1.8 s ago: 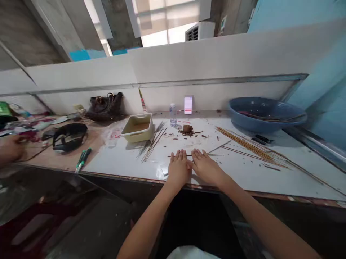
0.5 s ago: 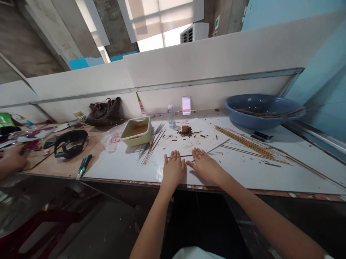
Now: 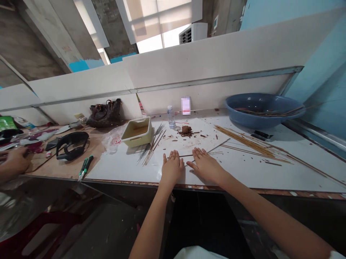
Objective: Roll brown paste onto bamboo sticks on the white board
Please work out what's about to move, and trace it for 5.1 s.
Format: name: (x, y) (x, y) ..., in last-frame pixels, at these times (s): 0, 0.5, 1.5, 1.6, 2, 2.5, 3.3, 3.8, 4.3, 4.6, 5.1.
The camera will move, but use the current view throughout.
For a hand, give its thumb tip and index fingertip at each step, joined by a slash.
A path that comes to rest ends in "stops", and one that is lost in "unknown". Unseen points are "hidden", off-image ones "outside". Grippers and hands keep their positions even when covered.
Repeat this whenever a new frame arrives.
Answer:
left hand: (181, 161)/(179, 154) (181, 165)/(177, 156) (179, 167)/(176, 158) (178, 164)/(175, 156) (177, 166)/(175, 157) (176, 164)/(173, 156) (176, 168)/(172, 159) (188, 172)/(185, 159) (186, 170)/(185, 157) (186, 172)/(185, 160) (184, 166)/(181, 156)
right hand: (187, 165)/(191, 153) (187, 170)/(193, 155) (189, 172)/(194, 158) (188, 169)/(193, 155) (189, 170)/(194, 156) (189, 167)/(194, 154) (192, 173)/(196, 158) (190, 170)/(188, 156) (187, 169)/(185, 159) (189, 174)/(184, 162) (188, 168)/(186, 157)

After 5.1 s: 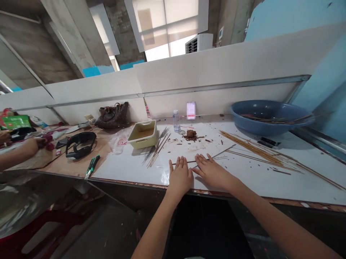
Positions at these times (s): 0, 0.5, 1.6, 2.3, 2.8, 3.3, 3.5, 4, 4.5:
paste-coated bamboo stick: (193, 161) (193, 159) (195, 157) (196, 163) (193, 167) (158, 149) (163, 151) (164, 146) hidden
left hand: (189, 168)/(186, 158) (188, 163)/(185, 154) (188, 162)/(184, 154) (189, 177)/(186, 164) (210, 180)/(213, 187) (157, 165)/(157, 171) (151, 162)/(150, 168) (157, 156)/(155, 158) (155, 158)/(151, 154)
right hand: (193, 170)/(190, 159) (192, 166)/(192, 153) (196, 167)/(194, 154) (224, 163)/(223, 166) (205, 192)/(199, 186) (216, 149)/(207, 145) (210, 142)/(204, 141) (209, 152)/(204, 154) (209, 152)/(203, 154)

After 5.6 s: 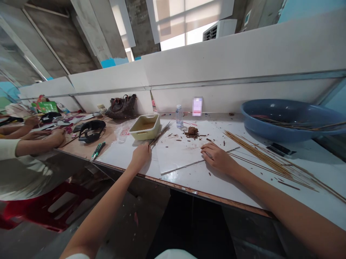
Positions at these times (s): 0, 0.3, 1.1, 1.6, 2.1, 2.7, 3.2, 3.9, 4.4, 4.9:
lump of brown paste: (192, 131) (192, 131) (192, 131) (192, 131) (192, 131) (191, 129) (189, 130) (180, 130) (177, 130) (175, 131)
left hand: (149, 147)/(149, 149) (150, 149)/(149, 150) (164, 136)/(164, 137) (179, 130)/(181, 130) (179, 134)/(181, 132) (179, 135)/(181, 134) (178, 135)/(181, 132) (183, 135)/(183, 124) (181, 133)/(181, 125) (180, 132)/(179, 126)
right hand: (204, 154)/(200, 156) (203, 154)/(200, 157) (203, 153)/(201, 156) (204, 152)/(201, 155) (204, 151)/(199, 151) (186, 130)/(196, 130) (186, 131)/(194, 134) (177, 132)/(180, 136) (176, 129)/(180, 134) (185, 115)/(185, 122)

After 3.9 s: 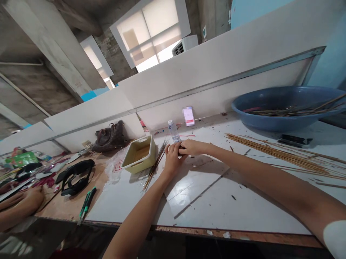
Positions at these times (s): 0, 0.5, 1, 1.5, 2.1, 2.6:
lump of brown paste: (181, 149) (178, 149) (175, 151) (174, 151) hidden hidden
small piece of brown paste: hidden hidden hidden (182, 137) (172, 136) (172, 125)
left hand: (186, 153)/(182, 141) (183, 151)/(180, 142) (182, 150)/(178, 144) (177, 148)/(179, 143) (163, 128)/(174, 127) (162, 107)/(169, 108)
right hand: (178, 152)/(183, 155) (176, 149)/(181, 152) (182, 132)/(184, 139) (180, 141)/(181, 136) (174, 140)/(167, 134) (171, 132)/(161, 121)

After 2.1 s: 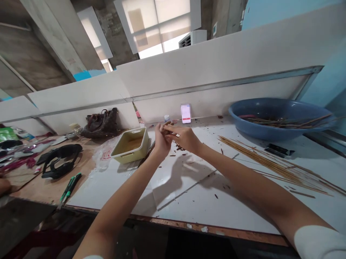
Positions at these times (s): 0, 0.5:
small piece of brown paste: (167, 131) (168, 120)
left hand: (159, 122)/(170, 123) (161, 100)/(167, 103)
right hand: (168, 135)/(162, 129) (166, 127)/(158, 115)

